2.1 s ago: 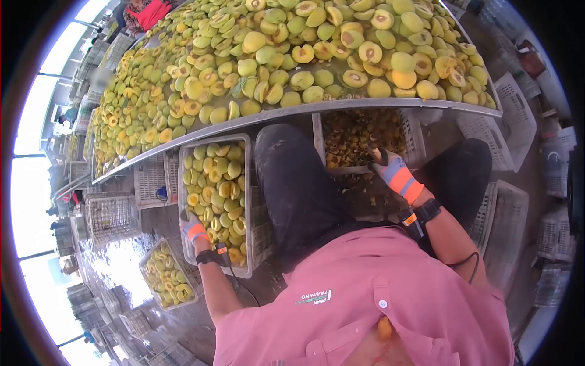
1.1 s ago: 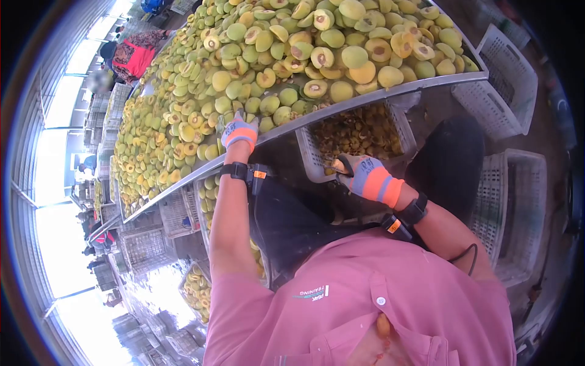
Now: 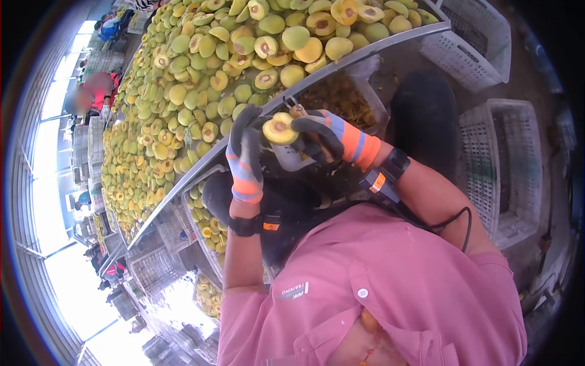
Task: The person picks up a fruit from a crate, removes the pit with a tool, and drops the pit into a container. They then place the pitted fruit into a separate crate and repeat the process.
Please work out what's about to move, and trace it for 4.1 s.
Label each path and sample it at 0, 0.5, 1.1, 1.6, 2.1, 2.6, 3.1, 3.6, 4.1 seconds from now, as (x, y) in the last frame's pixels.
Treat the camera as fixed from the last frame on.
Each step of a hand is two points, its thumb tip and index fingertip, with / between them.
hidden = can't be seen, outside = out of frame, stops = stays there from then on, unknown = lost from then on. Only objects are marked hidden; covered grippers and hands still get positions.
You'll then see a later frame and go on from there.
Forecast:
wooden-handled pitting tool: (297, 110) (292, 121) (303, 121) (303, 120) (310, 102) (302, 110) (299, 128) (301, 129) (301, 141)
yellow-green peach half: hidden hidden hidden (206, 128) (293, 114) (282, 129) (283, 127) (282, 127) (290, 133)
left hand: (265, 132)/(258, 111) (275, 128)/(260, 110) (194, 134)/(191, 133) (212, 128)/(199, 119) (289, 125)/(276, 94) (264, 119)/(273, 111) (266, 117)/(277, 111) (286, 124)/(277, 109) (283, 122)/(289, 116)
right hand: (297, 123)/(295, 134) (286, 135)/(286, 139) (301, 135)/(299, 134) (301, 132)/(298, 130) (297, 112)/(295, 119) (292, 120)/(292, 120) (298, 143)/(298, 140) (298, 145)/(302, 144) (304, 158)/(307, 165)

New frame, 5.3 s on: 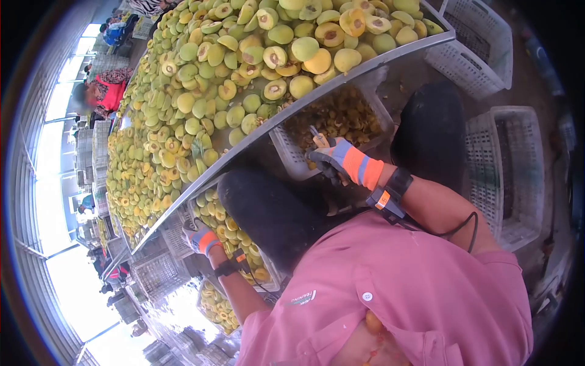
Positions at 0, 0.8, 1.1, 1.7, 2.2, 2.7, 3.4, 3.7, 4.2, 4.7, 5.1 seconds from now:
wooden-handled pitting tool: (319, 140) (323, 122) (313, 138) (303, 155) (310, 155) (309, 155) (316, 155) (322, 154) (322, 154) (318, 142) (305, 156)
yellow-green peach half: (275, 90) (263, 94) (289, 150) (251, 174) hidden hidden hidden hidden hidden (219, 200) (252, 180)
yellow peach scrap: hidden hidden hidden hidden hidden hidden hidden hidden (217, 233) (231, 171) hidden
left hand: (193, 214)/(186, 213) (274, 94)/(249, 88) (274, 142)/(277, 135) (243, 171)/(244, 166) (217, 235)/(215, 241) (223, 235)/(222, 237) (222, 231)/(220, 236) (223, 233)/(222, 235) (218, 233)/(218, 234) (213, 197)/(211, 194) (223, 176)/(242, 163)
right hand: (307, 151)/(321, 164) (314, 141)/(312, 139) (312, 151)/(307, 143) (303, 168)/(298, 163) (309, 169)/(311, 166) (307, 168)/(309, 163) (314, 167)/(315, 161) (320, 168)/(321, 161) (321, 165)/(324, 159) (316, 152)/(317, 150) (303, 170)/(301, 165)

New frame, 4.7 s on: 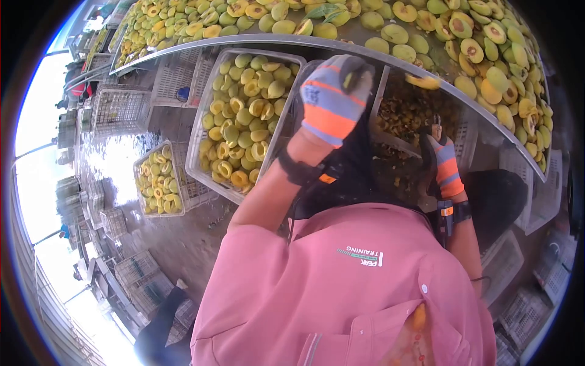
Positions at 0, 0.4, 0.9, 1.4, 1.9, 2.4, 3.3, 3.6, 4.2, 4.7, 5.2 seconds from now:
wooden-handled pitting tool: (436, 129) (444, 136) (446, 137) (467, 133) (472, 139) (455, 140) (442, 145) (443, 154) (461, 182) (448, 145) (440, 146)
yellow-green peach half: (350, 80) (395, 101) (451, 131) (433, 124) (465, 126) (462, 124) (453, 135) (454, 148) (475, 171) (359, 81) hidden
left hand: (357, 72)/(356, 65) (380, 66)/(402, 79) (455, 103)/(456, 115) (448, 90)/(445, 102) (467, 121)/(468, 111) (467, 124)/(466, 117) (460, 122)/(459, 130) (464, 134)/(465, 135) (485, 160)/(483, 165) (344, 54)/(378, 72) (248, 92)/(248, 89)
right hand: (426, 133)/(426, 132) (434, 143)/(433, 137) (440, 148)/(438, 142) (453, 140)/(451, 132) (467, 143)/(454, 149) (448, 149)/(438, 149) (434, 157)/(430, 151) (435, 169)/(429, 162) (460, 196)/(448, 191) (442, 145)/(429, 139) (432, 147)/(428, 155)

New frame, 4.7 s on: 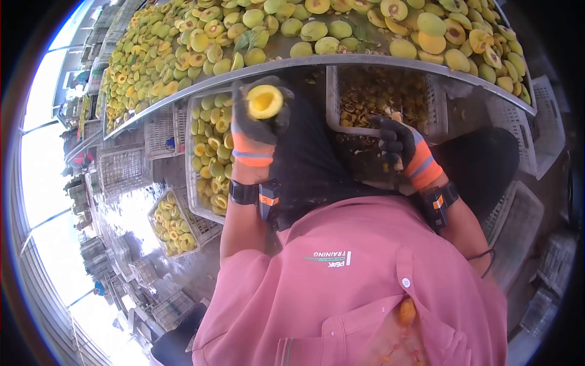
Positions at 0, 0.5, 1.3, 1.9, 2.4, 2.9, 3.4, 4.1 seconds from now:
wooden-handled pitting tool: (396, 118) (391, 122) (392, 122) (403, 112) (444, 109) (462, 118) (461, 117) (461, 106)
orange peach half: (454, 32) (454, 32) (454, 32) (454, 32) (454, 32) (454, 32) (442, 53) (418, 89)
left hand: (241, 86)/(280, 84) (213, 132)/(214, 129) (219, 124)/(215, 119) (305, 11)/outside (440, 48)/(444, 31) (472, 48)/(470, 24) (447, 42)/(448, 23) (429, 78)/(426, 73)
right hand: (388, 121)/(375, 120) (382, 126)/(382, 136) (384, 131)/(374, 136) (390, 119)/(385, 121) (436, 109)/(430, 116) (455, 121)/(449, 123) (453, 120)/(441, 115) (455, 100)/(440, 98)

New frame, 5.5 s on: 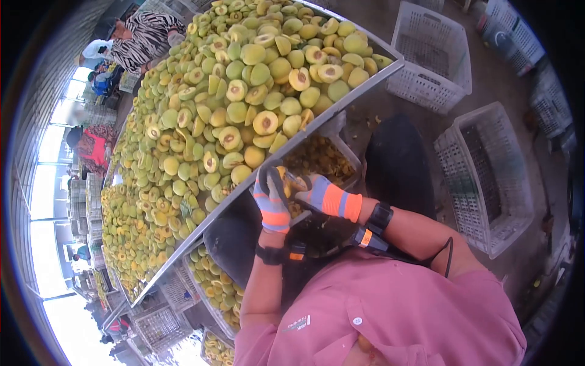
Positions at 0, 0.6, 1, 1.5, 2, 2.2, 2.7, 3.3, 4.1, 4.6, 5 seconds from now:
wooden-handled pitting tool: (298, 184) (295, 186) (299, 169) (294, 180) (297, 185) (296, 189) (297, 193) (300, 196) (300, 195) (303, 200) (303, 210)
orange peach half: (284, 182) (280, 184) (282, 189) (274, 181) (282, 181) (281, 183) (285, 191) (288, 194) (287, 186) (294, 193) (294, 201)
left hand: (275, 172)/(278, 163) (270, 172)/(280, 166) (271, 172)/(277, 169) (271, 178)/(266, 166) (282, 177)/(280, 167) (283, 178)/(282, 170) (273, 174)/(286, 172) (288, 187)/(290, 177) (285, 178)/(290, 169) (290, 183)/(295, 175) (299, 205)/(296, 189)
right hand: (296, 197)/(292, 192) (295, 201)/(289, 196) (293, 184)/(290, 175) (287, 193)/(288, 191) (294, 198)/(295, 194) (297, 201)/(299, 196) (297, 213)/(308, 217) (300, 213)/(308, 210) (306, 218)/(310, 218) (306, 216)/(309, 221) (312, 223)/(307, 232)

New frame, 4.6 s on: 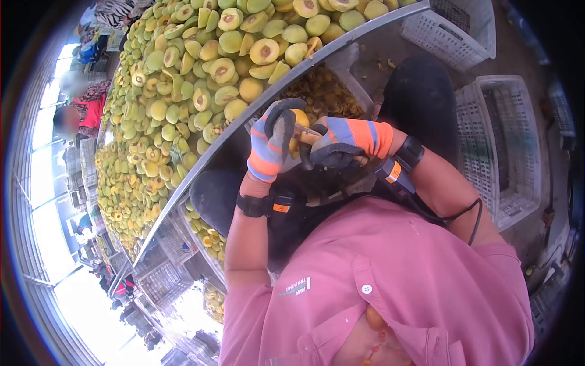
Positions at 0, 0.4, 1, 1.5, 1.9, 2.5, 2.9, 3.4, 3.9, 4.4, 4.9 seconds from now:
wooden-handled pitting tool: (309, 136) (310, 148) (297, 136) (305, 142) (304, 148) (311, 146) (310, 149) (305, 151) (294, 135) (303, 126) (289, 122)
orange peach half: (298, 128) (297, 139) (202, 188) (222, 241) hidden hidden hidden hidden hidden hidden hidden
pale yellow peach half: (222, 70) (222, 70) (222, 70) (222, 70) (222, 70) (222, 70) (222, 70) (222, 70) (222, 70) (267, 49) (261, 120)
left hand: (293, 115)/(300, 105) (304, 142)/(301, 123) (196, 183)/(197, 170) (213, 239)/(211, 238) (224, 259)/(222, 259) (222, 250)/(217, 250) (218, 258)/(215, 258) (230, 255)/(224, 259) (211, 112)/(204, 101) (272, 50)/(244, 46) (243, 111)/(253, 101)
right hand: (313, 155)/(316, 162) (320, 164)/(313, 175) (295, 152)/(305, 155) (313, 167)/(306, 159) (308, 172)/(306, 163) (310, 163)/(316, 158) (307, 159)/(314, 155) (302, 164)/(310, 160) (289, 148)/(295, 142) (301, 138)/(305, 132) (282, 138)/(283, 135)

